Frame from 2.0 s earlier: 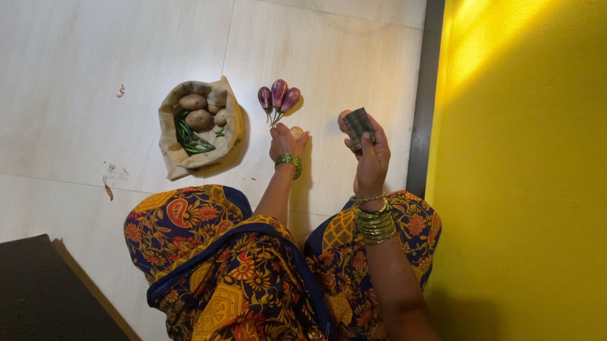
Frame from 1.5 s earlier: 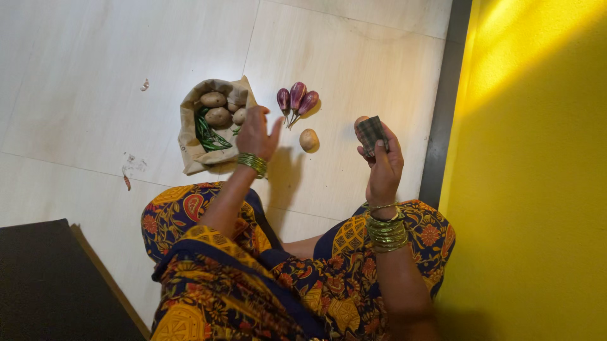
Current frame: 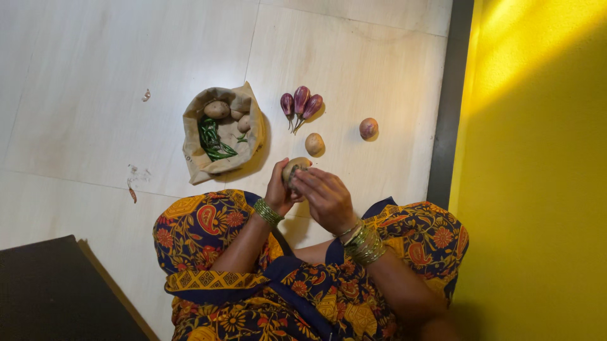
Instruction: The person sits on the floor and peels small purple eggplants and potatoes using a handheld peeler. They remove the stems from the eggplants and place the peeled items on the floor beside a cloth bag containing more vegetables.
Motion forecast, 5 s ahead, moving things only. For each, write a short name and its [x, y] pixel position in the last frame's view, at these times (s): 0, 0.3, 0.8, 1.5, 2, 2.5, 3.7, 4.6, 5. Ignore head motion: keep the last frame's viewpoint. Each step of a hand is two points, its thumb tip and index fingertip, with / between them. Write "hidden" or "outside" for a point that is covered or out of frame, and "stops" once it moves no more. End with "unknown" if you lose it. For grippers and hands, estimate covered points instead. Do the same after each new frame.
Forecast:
large brown potato: [296, 170] [294, 169] [294, 164] [299, 163] [297, 161] [297, 157] [300, 160] [303, 164] [309, 167]
folded dark green checked cloth: [298, 174] [307, 165] [306, 164] [300, 172] [301, 170] [309, 166] [315, 170] [306, 162] [319, 165]
left hand: [284, 159]/[306, 170] [282, 157]/[303, 172] [281, 155]/[301, 167] [285, 157]/[305, 162] [283, 158]/[301, 148] [283, 157]/[294, 142] [307, 171]/[294, 150] [312, 173]/[300, 149] [314, 177]/[305, 153]
right hand: [308, 189]/[293, 177] [321, 175]/[308, 157] [319, 175]/[308, 156] [314, 183]/[300, 167] [315, 182]/[301, 166] [319, 181]/[308, 158] [320, 180]/[313, 158] [320, 187]/[304, 164] [326, 172]/[317, 154]

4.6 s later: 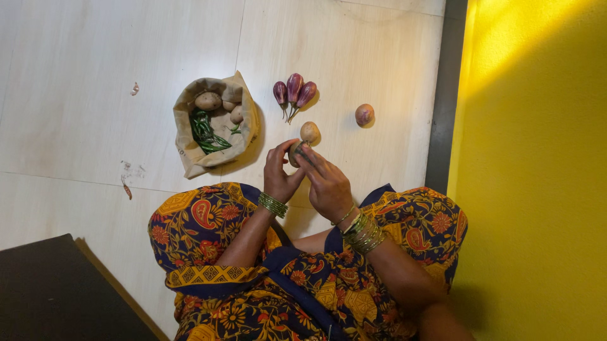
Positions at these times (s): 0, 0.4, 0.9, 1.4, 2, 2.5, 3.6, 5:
folded dark green checked cloth: [301, 152] [314, 154] [300, 150] [309, 148] [317, 158] [310, 153] [300, 153] [299, 156]
left hand: [307, 163]/[295, 139] [310, 167]/[299, 142] [306, 162]/[294, 139] [308, 164]/[294, 139] [309, 166]/[296, 141] [310, 166]/[296, 145] [281, 147]/[291, 136] [283, 149]/[301, 157]
right hand: [316, 176]/[299, 154] [322, 162]/[312, 143] [318, 173]/[300, 152] [324, 163]/[313, 145] [321, 163]/[312, 141] [320, 170]/[310, 144] [310, 175]/[300, 152] [294, 172]/[301, 147]

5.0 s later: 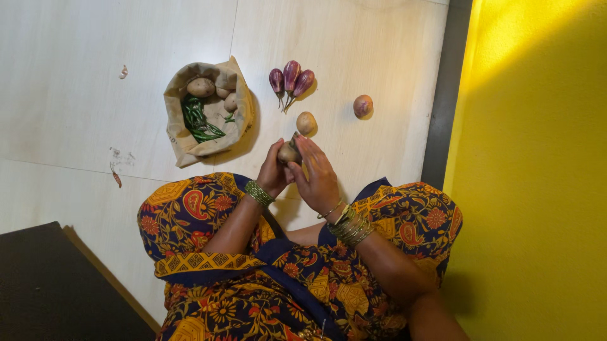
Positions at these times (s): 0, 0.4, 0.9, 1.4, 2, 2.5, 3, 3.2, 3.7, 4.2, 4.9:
folded dark green checked cloth: [296, 146] [289, 142] [293, 147] [309, 146] [305, 142] [293, 152] [328, 138] [306, 148] [306, 154] [311, 150] [305, 154]
left hand: [280, 139]/[298, 148] [276, 140]/[292, 143] [279, 140]/[297, 139] [283, 142]/[300, 129] [280, 138]/[301, 142] [282, 139]/[301, 145] [276, 136]/[297, 142] [273, 135]/[297, 138] [269, 135]/[298, 141] [283, 144]/[300, 147] [274, 139]/[305, 147]
right hand: [291, 163]/[298, 137] [295, 163]/[288, 148] [296, 163]/[293, 154] [307, 157]/[309, 140] [312, 150]/[309, 138] [302, 159]/[298, 147] [328, 141]/[329, 130] [315, 156]/[305, 144] [305, 159]/[301, 139] [312, 155]/[306, 135] [303, 166]/[300, 142]

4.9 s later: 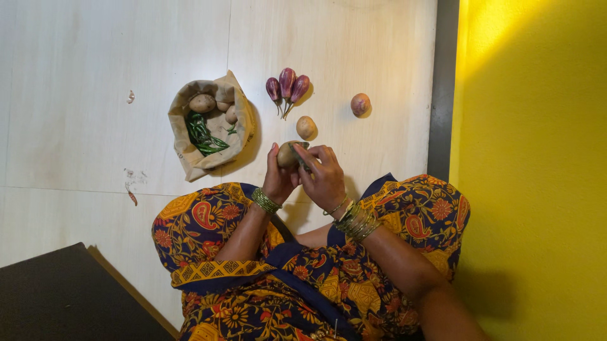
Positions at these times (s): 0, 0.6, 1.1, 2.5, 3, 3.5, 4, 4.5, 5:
large brown potato: [289, 154] [294, 155] [290, 146] [286, 145] [292, 151] [304, 162] [296, 156] [298, 147] [297, 141]
folded dark green checked cloth: [302, 154] [305, 152] [291, 156] [295, 150] [306, 149] [307, 150] [294, 161] [303, 150] [327, 135]
left hand: [273, 144]/[303, 148] [282, 146]/[306, 149] [274, 146]/[295, 140] [270, 141]/[296, 139] [281, 144]/[303, 142] [297, 151]/[312, 156] [286, 144]/[299, 140] [304, 155]/[298, 134] [297, 151]/[293, 130]
right hand: [301, 167]/[296, 143] [308, 161]/[301, 137] [297, 172]/[285, 153] [287, 176]/[291, 145] [303, 157]/[305, 133] [312, 152]/[308, 135] [297, 164]/[290, 145] [308, 157]/[301, 140] [329, 135]/[324, 123]

